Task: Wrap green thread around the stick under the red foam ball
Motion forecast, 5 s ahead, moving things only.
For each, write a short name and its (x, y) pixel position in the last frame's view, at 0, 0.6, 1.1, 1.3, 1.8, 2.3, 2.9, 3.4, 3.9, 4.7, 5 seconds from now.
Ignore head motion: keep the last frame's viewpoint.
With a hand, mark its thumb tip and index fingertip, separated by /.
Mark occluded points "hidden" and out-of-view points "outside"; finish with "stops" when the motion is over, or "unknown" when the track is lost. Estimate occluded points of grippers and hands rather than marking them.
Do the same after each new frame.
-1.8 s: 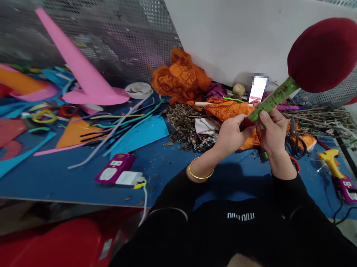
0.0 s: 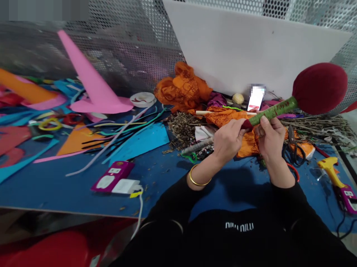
stick with red foam ball: (255, 120) (251, 119) (246, 128) (243, 134) (242, 136) (241, 137) (238, 131) (222, 122) (245, 123) (246, 120) (247, 124)
green thread strand: (261, 123) (258, 124) (263, 123) (261, 122) (256, 121) (254, 121) (263, 120) (273, 121) (265, 124) (249, 127) (251, 129)
left hand: (246, 128)/(245, 121) (242, 127)/(243, 121) (242, 131)/(244, 126) (245, 136)/(246, 133) (243, 138)/(245, 134) (246, 139)/(251, 135) (241, 132)/(246, 128) (227, 124)/(233, 117) (235, 130)/(241, 120) (240, 125)/(245, 118) (242, 127)/(246, 120)
right hand: (261, 116)/(259, 118) (270, 113)/(264, 128) (269, 117)/(263, 128) (272, 117)/(263, 118) (265, 115)/(256, 115) (257, 117)/(249, 114) (271, 114)/(266, 121) (298, 125)/(304, 131) (265, 117)/(261, 121) (261, 123)/(258, 137) (259, 124)/(258, 136)

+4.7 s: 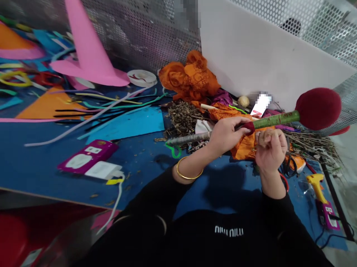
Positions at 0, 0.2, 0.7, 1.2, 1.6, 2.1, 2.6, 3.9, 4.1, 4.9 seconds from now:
stick with red foam ball: (254, 125) (253, 129) (245, 132) (238, 138) (239, 138) (230, 127) (252, 130) (251, 131) (250, 132) (240, 140)
green thread strand: (259, 133) (260, 136) (261, 129) (261, 130) (263, 130) (276, 129) (269, 133) (262, 133) (258, 134) (260, 131)
left hand: (246, 129)/(253, 123) (248, 131)/(252, 126) (247, 133)/(248, 129) (249, 140)/(252, 138) (251, 141)/(256, 139) (240, 131)/(247, 127) (244, 133)/(250, 126) (246, 133)/(250, 129) (246, 133)/(250, 130) (251, 142)/(252, 141)
right hand: (273, 132)/(266, 144) (270, 132)/(265, 143) (271, 131)/(263, 136) (268, 123)/(261, 125) (267, 122)/(261, 127) (295, 129)/(292, 137) (275, 125)/(273, 132) (271, 130)/(264, 143) (262, 133)/(257, 144) (265, 121)/(259, 127)

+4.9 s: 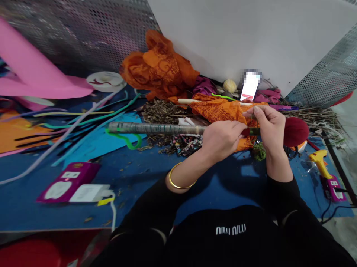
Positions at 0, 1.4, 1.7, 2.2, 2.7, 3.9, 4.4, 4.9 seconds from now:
stick with red foam ball: (230, 131) (241, 117) (240, 110) (242, 111) (249, 116) (233, 131) (216, 119) (246, 125)
green thread strand: (249, 117) (264, 114) (238, 119) (243, 121) (252, 125) (252, 114) (277, 110) (262, 113)
left hand: (242, 132)/(244, 130) (232, 125)/(238, 115) (231, 121)/(236, 110) (238, 123)/(242, 115) (240, 126)/(247, 117) (239, 132)/(247, 129) (226, 122)/(235, 116) (233, 130)/(243, 121)
right hand: (253, 105)/(247, 113) (275, 107)/(272, 113) (237, 118)/(235, 121) (266, 117)/(256, 131) (264, 117)/(260, 135) (253, 105)/(248, 114) (310, 104)/(308, 114) unknown

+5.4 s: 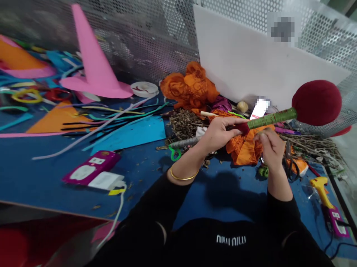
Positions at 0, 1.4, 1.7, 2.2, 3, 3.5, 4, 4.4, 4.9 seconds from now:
stick with red foam ball: (250, 125) (241, 142) (240, 144) (246, 145) (240, 145) (232, 135) (255, 137) (255, 123) (254, 127)
green thread strand: (255, 133) (259, 133) (260, 133) (260, 137) (258, 133) (278, 137) (261, 138) (248, 138) (258, 134)
left hand: (243, 132)/(251, 122) (244, 145)/(250, 142) (246, 146)/(251, 144) (245, 147)/(247, 145) (245, 147)/(253, 147) (240, 138)/(247, 135) (244, 143)/(250, 135) (248, 136)/(248, 125) (250, 137)/(252, 128)
right hand: (259, 134)/(252, 141) (265, 126)/(256, 128) (262, 126)/(254, 129) (262, 131)/(252, 132) (260, 128)/(253, 130) (303, 138)/(300, 144) unknown

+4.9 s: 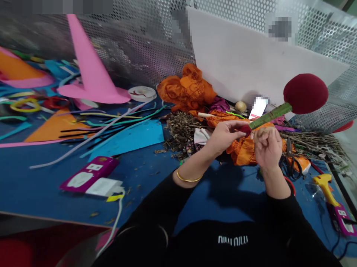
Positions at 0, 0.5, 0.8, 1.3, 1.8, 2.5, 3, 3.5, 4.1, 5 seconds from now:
stick with red foam ball: (253, 125) (257, 133) (256, 134) (254, 136) (252, 140) (246, 144) (232, 130) (251, 132) (250, 117) (259, 132)
green thread strand: (257, 132) (263, 137) (267, 133) (263, 135) (260, 133) (259, 132) (281, 130) (267, 130) (249, 131) (263, 139)
left hand: (248, 136)/(251, 126) (253, 140)/(254, 134) (256, 146)/(253, 137) (251, 141)/(254, 138) (248, 144)/(250, 141) (252, 145)/(255, 142) (239, 133)/(245, 129) (242, 139)/(246, 130) (244, 132)/(244, 120) (254, 140)/(254, 135)
right hand: (271, 128)/(263, 140) (274, 127)/(270, 141) (275, 123)/(269, 137) (269, 127)/(263, 138) (262, 129)/(254, 133) (260, 126)/(255, 131) (300, 127)/(299, 137) unknown

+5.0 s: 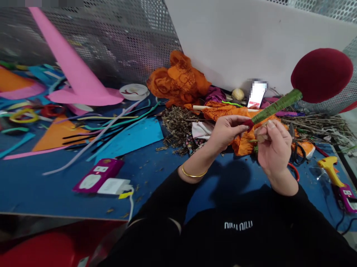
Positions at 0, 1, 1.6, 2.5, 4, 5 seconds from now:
stick with red foam ball: (257, 119) (254, 121) (251, 123) (247, 132) (249, 116) (248, 107)
green thread strand: (260, 126) (260, 124) (252, 130) (253, 119) hidden (252, 120)
left hand: (252, 129)/(252, 123) (251, 127)/(251, 124) (245, 127)/(248, 125) (246, 133)/(249, 125) (239, 125)/(242, 115) (245, 118)/(244, 116)
right hand: (267, 120)/(262, 133) (265, 116)/(259, 129) (255, 132)/(247, 136) (257, 116)/(250, 122) unknown

